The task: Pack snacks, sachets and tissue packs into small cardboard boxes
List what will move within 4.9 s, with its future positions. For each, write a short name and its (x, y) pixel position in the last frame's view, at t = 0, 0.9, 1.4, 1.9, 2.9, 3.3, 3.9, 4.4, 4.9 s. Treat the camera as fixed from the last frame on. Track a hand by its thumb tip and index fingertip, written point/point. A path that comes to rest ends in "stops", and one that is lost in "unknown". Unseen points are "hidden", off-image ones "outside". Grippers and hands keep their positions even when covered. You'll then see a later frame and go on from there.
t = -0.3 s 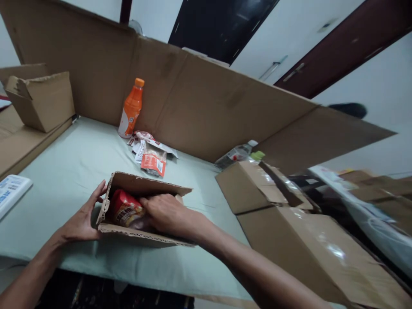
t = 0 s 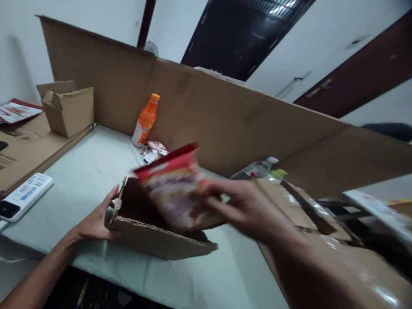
small cardboard box: (158, 223) (21, 135) (54, 128) (97, 119) stops
small cardboard box: (280, 202) (280, 202) (288, 202) (278, 212) (228, 263) (226, 262) (233, 260) (234, 271) (212, 241)
red snack bag: (174, 189) (178, 148) stops
purple tissue pack: hidden hidden hidden hidden (205, 271) (209, 271) (211, 268) (205, 268) (212, 181)
left hand: (123, 236)/(119, 185) (21, 146)/outside unknown
right hand: (192, 196)/(189, 198) (189, 205)/(183, 207) (293, 203)/(300, 199) unknown

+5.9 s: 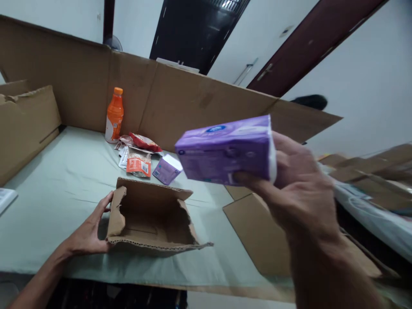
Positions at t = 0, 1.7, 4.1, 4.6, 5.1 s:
small cardboard box: (153, 218) (79, 123) stops
small cardboard box: (257, 232) (251, 226) (41, 159) (33, 157) (24, 156)
small cardboard box: (336, 232) (336, 232) (336, 232) (312, 223) (288, 246)
purple tissue pack: (225, 153) (171, 179) stops
left hand: (116, 242)/(113, 192) (110, 189)/(102, 161) (46, 172)/outside unknown
right hand: (234, 170)/(250, 132) (274, 224)/(267, 224) (161, 200)/(156, 191) (312, 208)/(321, 208) (295, 242)/(303, 251)

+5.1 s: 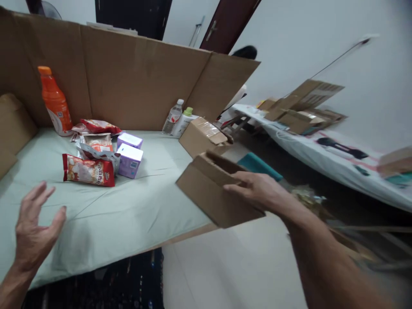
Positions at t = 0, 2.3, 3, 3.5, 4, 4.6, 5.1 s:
small cardboard box: (218, 189) outside (23, 131) (26, 130) stops
small cardboard box: (203, 138) (203, 138) (203, 138) (202, 136) (198, 143) (135, 257) (134, 250)
clear colourful snack bag: hidden hidden hidden hidden hidden (137, 253) (121, 247)
left hand: (66, 206)/(53, 183) (15, 176)/outside (43, 150)/(2, 144) (72, 200)/(70, 190) (75, 209)/(72, 199) (106, 281)/(91, 210) (99, 285)/(83, 211)
right hand: (223, 184)/(229, 188) (119, 156)/(114, 153) (146, 187)/(139, 184) (212, 145)/(210, 142) (211, 140)/(210, 144) (191, 265)/(169, 259) (145, 237)/(144, 252)

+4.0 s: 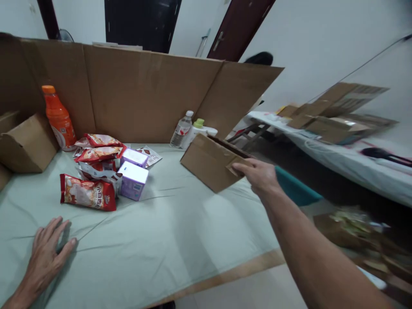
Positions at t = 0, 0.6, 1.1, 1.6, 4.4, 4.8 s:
small cardboard box: (214, 162) outside (142, 307) (111, 279) (92, 283) (102, 269)
clear colourful snack bag: hidden outside outside hidden outside (70, 277)
left hand: (70, 238)/(69, 224) outside/(81, 255) outside/(74, 251) outside/(41, 255) (17, 308)/(30, 302) outside
right hand: (230, 161)/(229, 164) outside (148, 303)/outside unknown

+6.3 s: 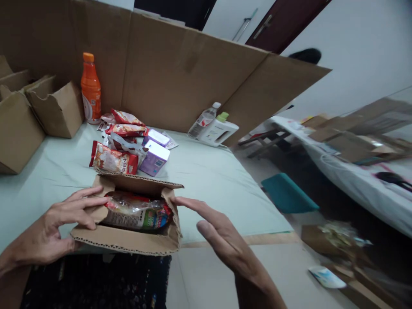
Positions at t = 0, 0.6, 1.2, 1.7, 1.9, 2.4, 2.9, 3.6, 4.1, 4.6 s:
small cardboard box: (132, 215) (127, 222) (130, 210) (131, 209) (132, 208) (130, 207) (134, 205) (239, 187) (238, 149) (214, 154)
left hand: (78, 227)/(96, 231) (81, 228)/(97, 240) (96, 212)/(105, 193) (100, 213)/(109, 205) (100, 213)/(109, 205) (104, 208)/(106, 183) (103, 207)/(113, 201) (145, 216)/(157, 202) (139, 216)/(149, 201) (132, 222)/(136, 207)
right hand: (186, 225)/(169, 202) (162, 225)/(149, 222) (172, 209)/(167, 185) (158, 221)/(167, 219) (159, 220)/(175, 226) (160, 207)/(158, 185) (154, 243)/(143, 200) (244, 201)/(246, 185) (238, 151)/(245, 147) (219, 159)/(214, 161)

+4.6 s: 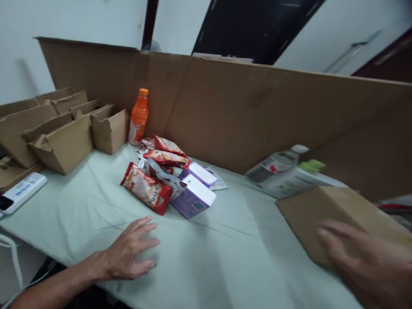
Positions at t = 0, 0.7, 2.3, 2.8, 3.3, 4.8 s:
small cardboard box: (61, 144) (66, 150) (67, 153) (67, 153) (67, 153) (141, 229)
left hand: (150, 261)/(159, 243) (64, 152)/(61, 139) (1, 178)/outside outside (1, 166)/outside (90, 225)/(97, 233)
right hand: (309, 228)/(296, 227) (139, 257)/(134, 250) unknown

